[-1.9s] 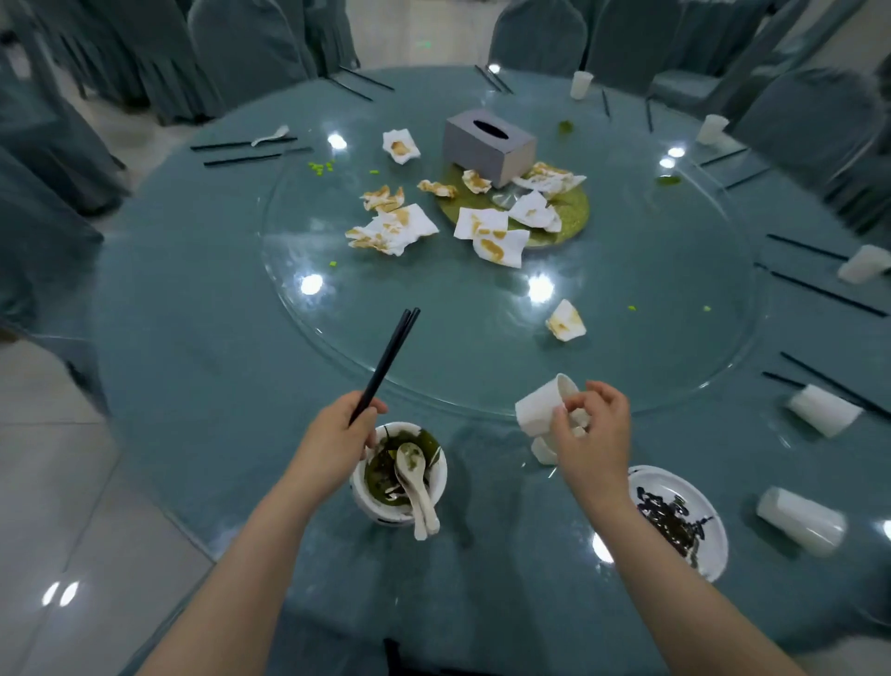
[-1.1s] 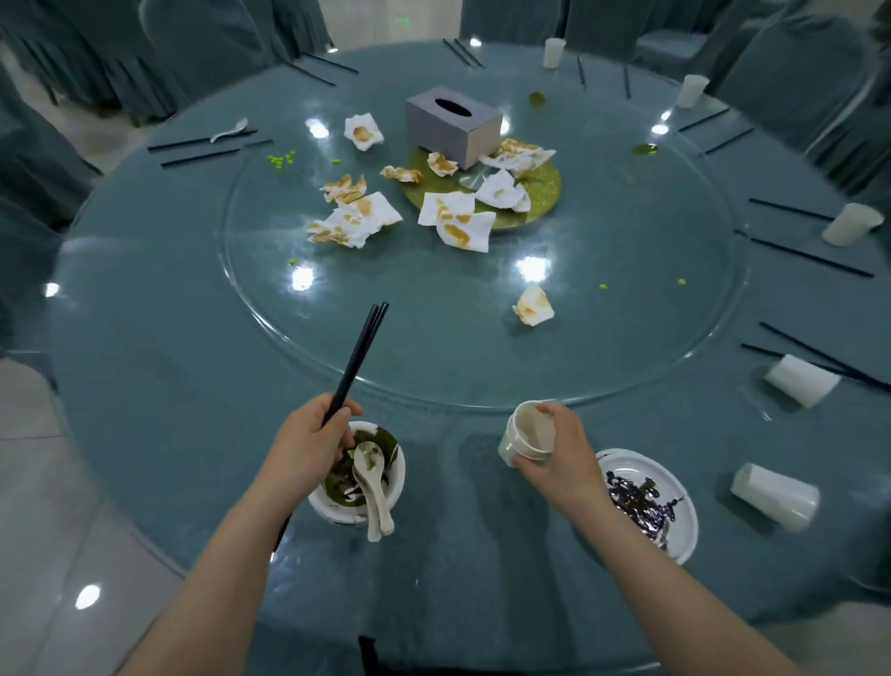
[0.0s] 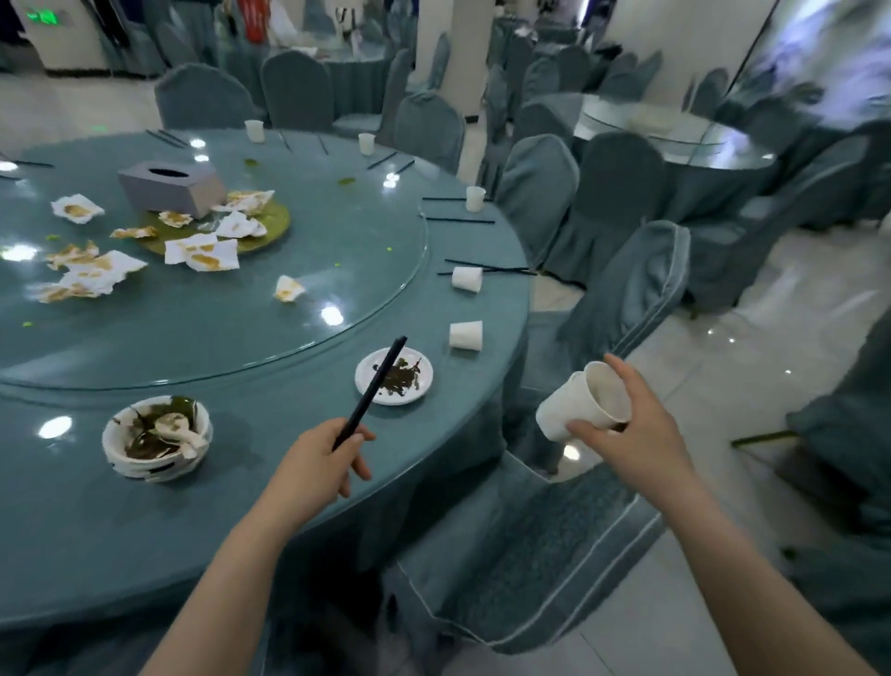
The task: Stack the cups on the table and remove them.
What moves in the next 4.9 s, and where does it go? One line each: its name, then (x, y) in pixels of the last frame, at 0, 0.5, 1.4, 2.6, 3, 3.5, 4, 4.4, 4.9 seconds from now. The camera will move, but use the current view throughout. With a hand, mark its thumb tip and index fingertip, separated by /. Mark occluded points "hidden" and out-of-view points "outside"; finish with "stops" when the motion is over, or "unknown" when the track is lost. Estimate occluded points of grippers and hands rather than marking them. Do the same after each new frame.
bundle of black chopsticks: (345, 435) (569, 364) (607, 284) (465, 341) (460, 342) (439, 316) (447, 287) (524, 237) (654, 200)
white paper cup: (590, 399) (838, 377) (696, 262) (504, 267) (485, 272) (472, 251) (486, 239) (543, 227) (705, 193)
white paper cup: (560, 415) (802, 385) (685, 275) (500, 273) (478, 274) (467, 256) (483, 246) hidden hidden
white paper cup: (466, 336) (466, 336) (466, 336) (466, 336) (468, 327) (447, 306) (459, 283) (536, 237) (692, 201)
white paper cup: (468, 279) (468, 279) (468, 279) (468, 279) (468, 279) (452, 266) (470, 266) hidden hidden
left hand: (353, 436)/(369, 438) (568, 372)/(586, 379) (617, 294)/(625, 297) (467, 340)/(455, 317) (479, 335)/(454, 321) (462, 311)/(431, 305) (475, 290)/(443, 276) (554, 239)/(523, 234) (659, 197)/(659, 194)
right hand: (566, 424)/(601, 355) (830, 381)/(865, 340) (691, 269)/(694, 243) (510, 278)/(495, 258) (490, 286)/(478, 263) (477, 264)/(466, 243) (495, 239)/(477, 239) (551, 234)/(534, 216) (704, 203)/(700, 182)

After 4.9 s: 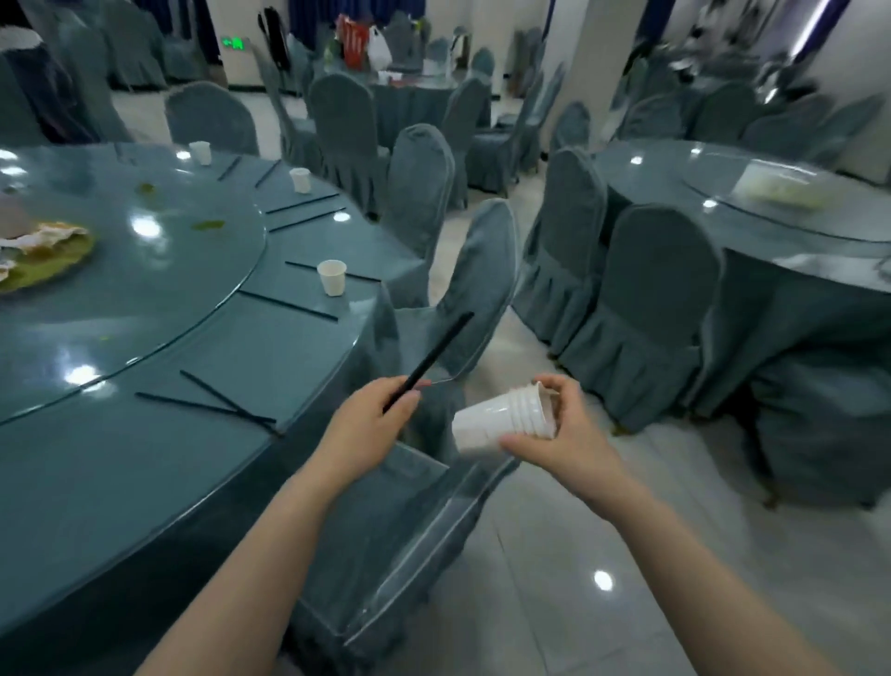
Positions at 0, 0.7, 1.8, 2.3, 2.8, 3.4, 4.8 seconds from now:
bundle of black chopsticks: (400, 396) (415, 324) (385, 312) (237, 372) (215, 403) (288, 320) (333, 289)
white paper cup: (519, 415) (609, 300) (441, 229) (343, 219) (327, 252) (354, 225) (428, 203)
white paper cup: (473, 428) (578, 319) (447, 243) (345, 231) hidden hidden hidden
white paper cup: (333, 277) (333, 277) (333, 277) (333, 277) (333, 278) (356, 254) (422, 230)
black chopstick: (206, 407) (206, 407) (206, 407) (206, 407) (175, 407) hidden hidden
black chopstick: (232, 404) (232, 404) (232, 404) (232, 404) (189, 422) hidden hidden
left hand: (415, 393)/(430, 383) (424, 316)/(432, 319) (374, 296)/(380, 293) (247, 367)/(232, 372) (221, 397)/(219, 411) (288, 313)/(281, 322) (336, 282)/(331, 281)
right hand: (496, 443)/(527, 383) (595, 315)/(607, 276) (448, 242)/(429, 221) (349, 236)/(337, 212) (332, 268)/(318, 246) (355, 241)/(346, 218) (424, 214)/(426, 196)

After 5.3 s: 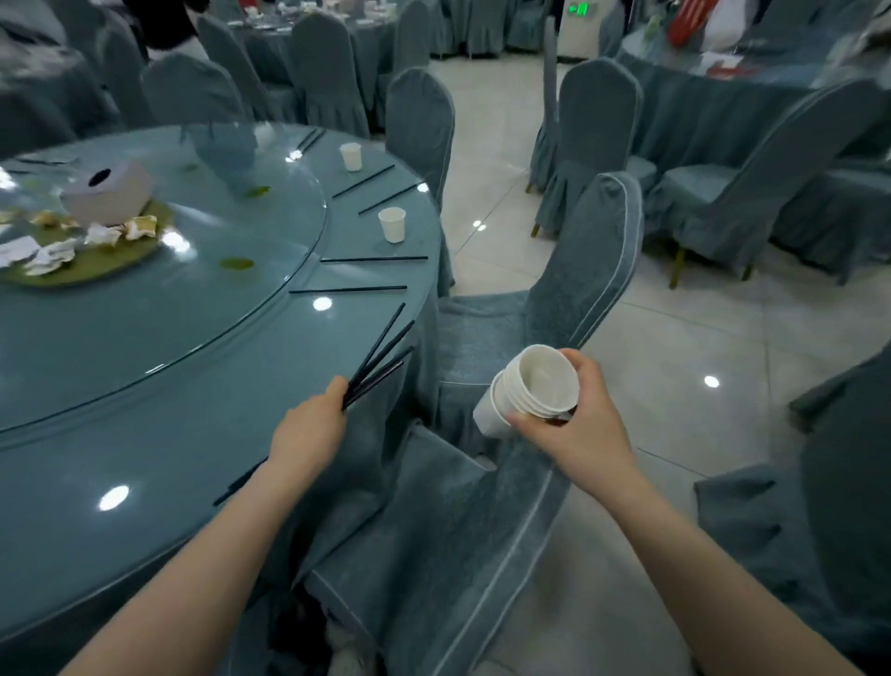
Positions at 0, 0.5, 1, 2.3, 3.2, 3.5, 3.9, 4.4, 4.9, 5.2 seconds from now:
bundle of black chopsticks: (320, 415) (459, 355) (428, 269) (361, 310) (366, 257) (367, 259) (372, 251) (378, 261) (388, 244) (428, 198)
white paper cup: (540, 383) (781, 336) (679, 197) (401, 166) (391, 188) (392, 191) (400, 185) (406, 186) (436, 179) (484, 139)
white paper cup: (494, 415) (698, 378) (635, 240) hidden hidden hidden hidden hidden hidden hidden
white paper cup: (393, 224) (393, 224) (393, 224) (393, 224) (397, 225) (397, 229) (403, 222) (409, 224) (436, 219) (477, 184)
black chopstick: (348, 289) (348, 289) (348, 289) (348, 289) (370, 229) hidden hidden hidden hidden hidden
black chopstick: (373, 259) (373, 259) (373, 259) (373, 259) (373, 259) (373, 259) (404, 245) (371, 229) hidden hidden
left hand: (329, 407)/(333, 403) (472, 344)/(464, 340) (428, 277)/(426, 272) (350, 301)/(351, 298) (383, 245)/(360, 256) (381, 237)/(360, 255) (393, 242)/(363, 252) (377, 252)/(370, 253) (386, 246)/(386, 244) (424, 203)/(427, 197)
right hand: (502, 415)/(545, 358) (740, 371)/(781, 307) (659, 224)/(678, 175) (400, 184)/(395, 156) (393, 198)/(386, 185) (391, 204)/(386, 186) (397, 197)/(395, 180) (403, 199)/(402, 181) (432, 194)/(433, 172) (480, 157)/(482, 129)

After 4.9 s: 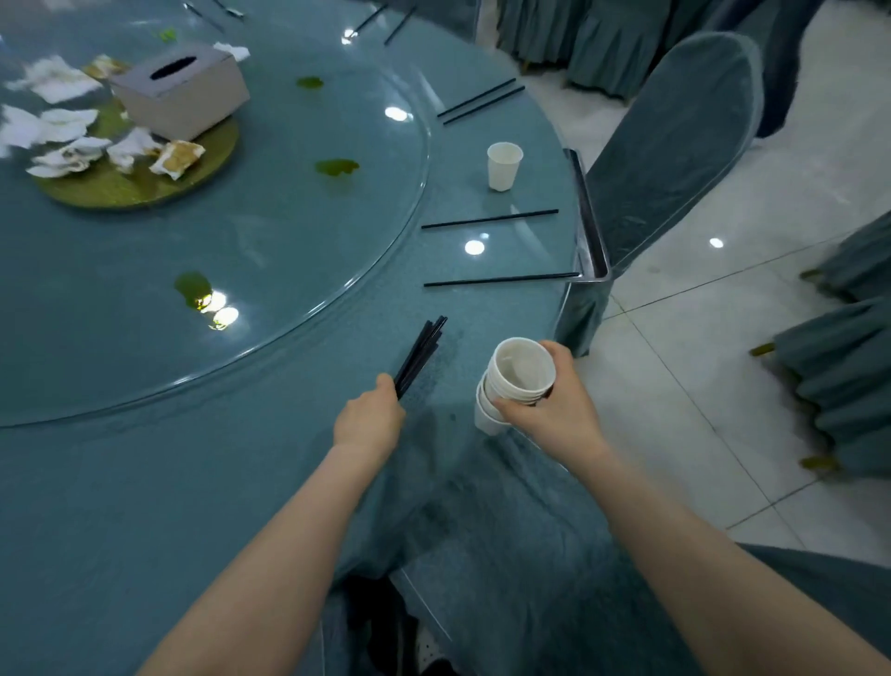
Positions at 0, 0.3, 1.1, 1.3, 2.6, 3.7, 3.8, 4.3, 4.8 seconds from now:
bundle of black chopsticks: (387, 401) (476, 398) outside outside (671, 220) (508, 301) (505, 297) (493, 251) (498, 223)
white paper cup: (521, 371) (674, 394) outside outside (818, 107) (527, 82) (521, 95) (519, 121) (525, 114)
white paper cup: (490, 417) (596, 443) outside outside (769, 189) hidden hidden hidden hidden
black chopstick: (501, 279) (501, 279) (501, 279) (501, 279) (501, 279) (501, 279) (501, 279) (521, 259) hidden
left hand: (382, 403)/(383, 401) (465, 401)/(473, 397) outside outside (678, 216)/(673, 229) (486, 279)/(484, 288) (485, 279)/(490, 285) (484, 240)/(479, 251) (487, 203)/(471, 224)
right hand: (488, 398)/(523, 353) (627, 429)/(685, 369) outside outside (816, 135)/(808, 101) (533, 109)/(519, 78) (529, 120)/(512, 91) (532, 142)/(509, 117) (536, 134)/(517, 109)

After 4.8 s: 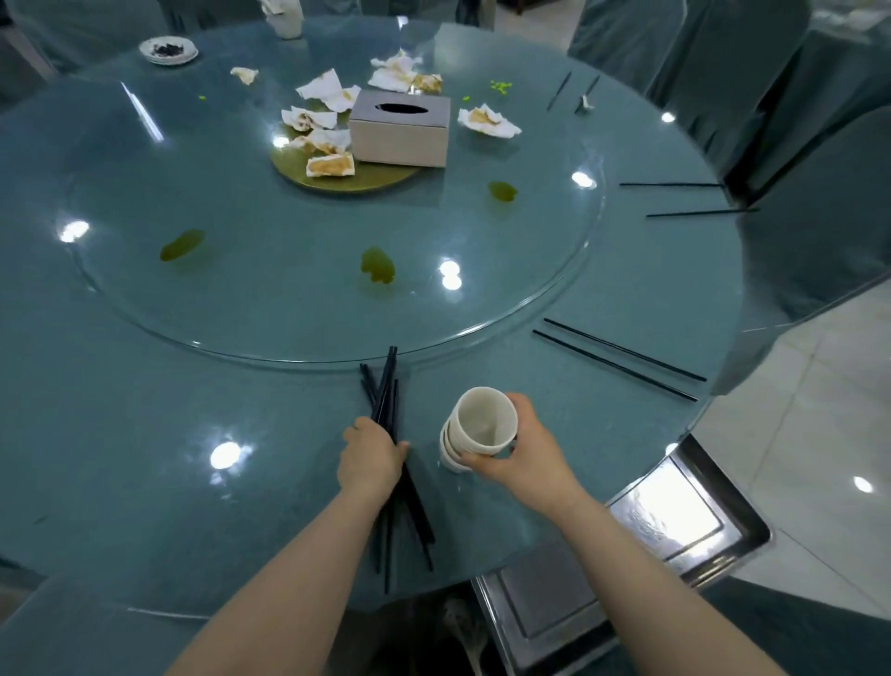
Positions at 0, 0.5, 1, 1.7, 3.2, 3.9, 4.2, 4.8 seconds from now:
bundle of black chopsticks: (386, 467) (368, 471) (340, 464) (354, 440) outside outside outside (804, 284)
white paper cup: (483, 422) (495, 415) (477, 416) (579, 462) outside outside outside outside
white paper cup: (454, 456) (456, 455) (452, 460) (511, 505) outside outside outside outside
left hand: (406, 440)/(366, 434) (389, 460)/(383, 449) (364, 461)/(356, 467) (375, 435)/(367, 436) outside outside outside (785, 253)/(797, 252)
right hand: (458, 455)/(485, 407) (470, 449)/(496, 400) (453, 453)/(477, 402) (524, 504)/(574, 442) outside outside outside outside

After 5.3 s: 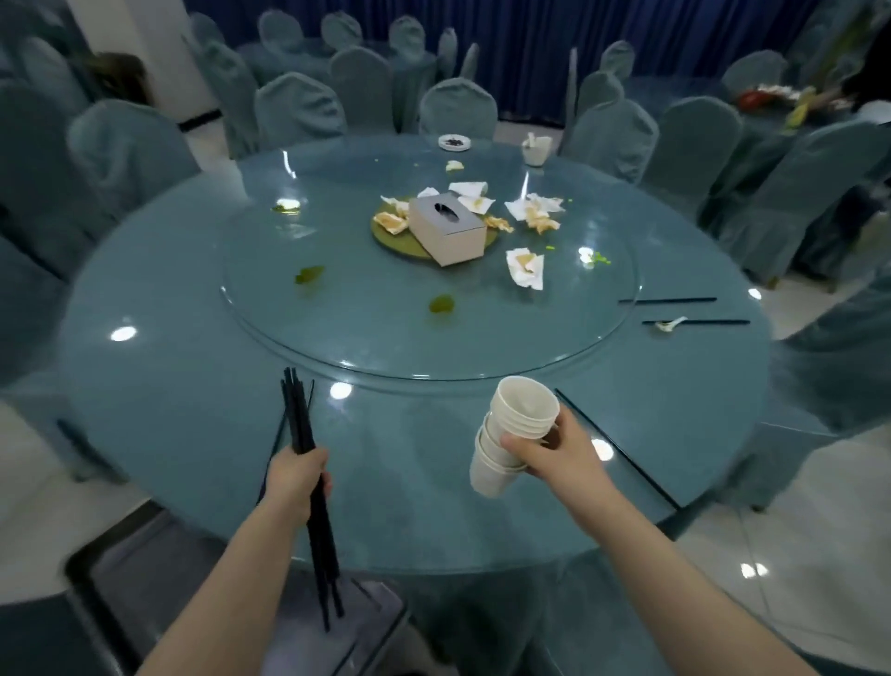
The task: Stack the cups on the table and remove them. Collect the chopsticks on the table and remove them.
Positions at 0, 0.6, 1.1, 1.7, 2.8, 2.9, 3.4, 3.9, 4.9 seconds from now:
bundle of black chopsticks: (312, 491) (283, 443) (336, 448) (523, 433) (581, 448) (581, 449) (577, 454) (587, 434) (608, 405)
white paper cup: (523, 408) (485, 368) (532, 369) (700, 384) (787, 439) (785, 436) (758, 429) (782, 438) (481, 371)
white paper cup: (489, 478) (457, 427) (504, 425) (662, 435) (728, 476) (730, 475) (702, 466) (719, 472) (466, 395)
black chopstick: (309, 411) (309, 411) (340, 477) (515, 468) hidden hidden hidden hidden hidden
black chopstick: (581, 485) (581, 485) (581, 485) (581, 485) (581, 485) (602, 508) hidden hidden hidden
black chopstick: (618, 449) (618, 449) (618, 449) (618, 449) (618, 449) (618, 449) (618, 449) (619, 424) hidden
left hand: (323, 460)/(316, 458) (316, 435)/(283, 446) (347, 457)/(333, 469) (523, 421)/(523, 435) (583, 499)/(604, 442) (585, 500)/(604, 444) (576, 484)/(606, 452) (587, 450)/(636, 446) (492, 403)/(480, 365)
right hand: (499, 437)/(518, 400) (464, 390)/(479, 367) (513, 387)/(523, 367) (685, 398)/(688, 381) (765, 444)/(773, 432) (763, 441)/(775, 428) (733, 436)/(746, 423) (753, 445)/(773, 434) (477, 395)/(484, 360)

